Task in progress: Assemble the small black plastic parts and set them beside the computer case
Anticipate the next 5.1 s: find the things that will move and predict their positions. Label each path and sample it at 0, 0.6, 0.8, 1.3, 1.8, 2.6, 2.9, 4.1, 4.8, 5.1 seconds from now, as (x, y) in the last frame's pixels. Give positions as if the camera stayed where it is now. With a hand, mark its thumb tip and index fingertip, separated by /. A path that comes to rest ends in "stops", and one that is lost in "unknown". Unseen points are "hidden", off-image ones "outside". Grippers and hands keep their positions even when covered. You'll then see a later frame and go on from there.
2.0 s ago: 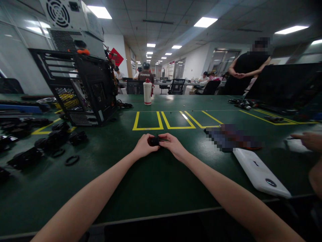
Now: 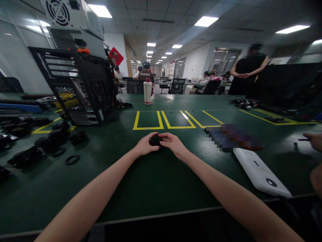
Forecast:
small black plastic part: (155, 141) (155, 141) (156, 140) (155, 141) (155, 140) (155, 141) (155, 141) (154, 140) (155, 142) (160, 147)
left hand: (159, 148)/(159, 133) (159, 148)/(159, 133) (159, 148)/(159, 133) (159, 148)/(158, 133) (159, 148)/(158, 132) (159, 149)/(158, 133) (159, 149)/(158, 133) (159, 148)/(158, 133) (158, 147)/(159, 133) (162, 157)/(163, 140)
right hand: (161, 143)/(159, 136) (161, 143)/(160, 135) (161, 143)/(159, 135) (161, 143)/(159, 136) (160, 145)/(159, 137) (161, 142)/(160, 137) (160, 142)/(159, 136) (162, 145)/(159, 135) (164, 141)/(163, 137) (165, 154)/(161, 140)

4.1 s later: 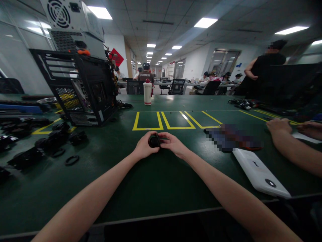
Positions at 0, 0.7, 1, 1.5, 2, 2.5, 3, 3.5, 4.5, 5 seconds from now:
small black plastic part: (154, 141) (155, 143) (159, 148) (164, 156) (170, 161) (160, 189) (92, 186) (28, 183) (94, 126) (91, 122)
left hand: (159, 149)/(157, 133) (158, 148)/(159, 134) (162, 157)/(162, 141) (167, 165)/(167, 154) (173, 171)/(173, 156) (159, 189)/(163, 173) unknown
right hand: (161, 146)/(159, 136) (163, 142)/(163, 138) (164, 154)/(161, 140) (168, 161)/(162, 145) (177, 165)/(171, 149) (170, 195)/(163, 172) (186, 190)/(179, 177) (182, 192)/(176, 179) (180, 193)/(174, 181) (179, 193)/(174, 182)

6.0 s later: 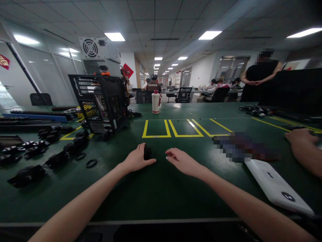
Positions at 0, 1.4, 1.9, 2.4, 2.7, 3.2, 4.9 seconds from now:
small black plastic part: (147, 153) (159, 153) (125, 147) (93, 142) stops
small black plastic part: (72, 149) (72, 149) (71, 147) (70, 145) (72, 124) (165, 151) (85, 132)
left hand: (154, 160)/(146, 143) (162, 160)/(163, 146) unknown
right hand: (168, 158)/(165, 154) (164, 153)/(163, 148) (166, 157)/(163, 154) (165, 159)/(162, 156) (164, 159)/(161, 156) (170, 151)/(167, 149) (167, 155)/(164, 154)

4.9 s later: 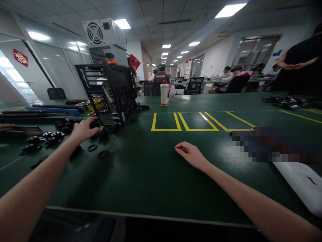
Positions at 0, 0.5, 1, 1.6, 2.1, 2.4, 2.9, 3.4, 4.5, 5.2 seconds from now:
small black plastic part: (102, 135) (102, 135) (126, 122) (144, 112) hidden hidden hidden hidden hidden hidden
small black plastic part: (72, 150) (72, 150) (72, 150) (72, 150) (72, 150) (72, 150) (113, 133) (174, 147) stops
left hand: (99, 127)/(99, 118) (110, 131)/(100, 125) unknown

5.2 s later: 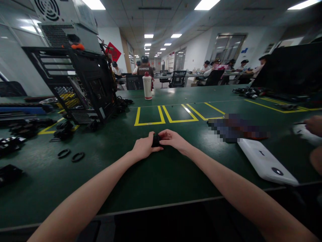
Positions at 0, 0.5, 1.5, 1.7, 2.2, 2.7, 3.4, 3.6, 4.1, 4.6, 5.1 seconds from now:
left hand: (163, 148)/(155, 135) (163, 148)/(156, 131) (167, 147)/(160, 131) stops
right hand: (160, 142)/(159, 135) (161, 139)/(159, 134) (163, 136)/(161, 134) (165, 135)/(162, 133) (164, 135)/(162, 134) (164, 137)/(161, 134) (164, 134)/(162, 134) (164, 139)/(162, 133) (164, 139)/(162, 132) (165, 136)/(162, 133) (165, 134)/(163, 134)

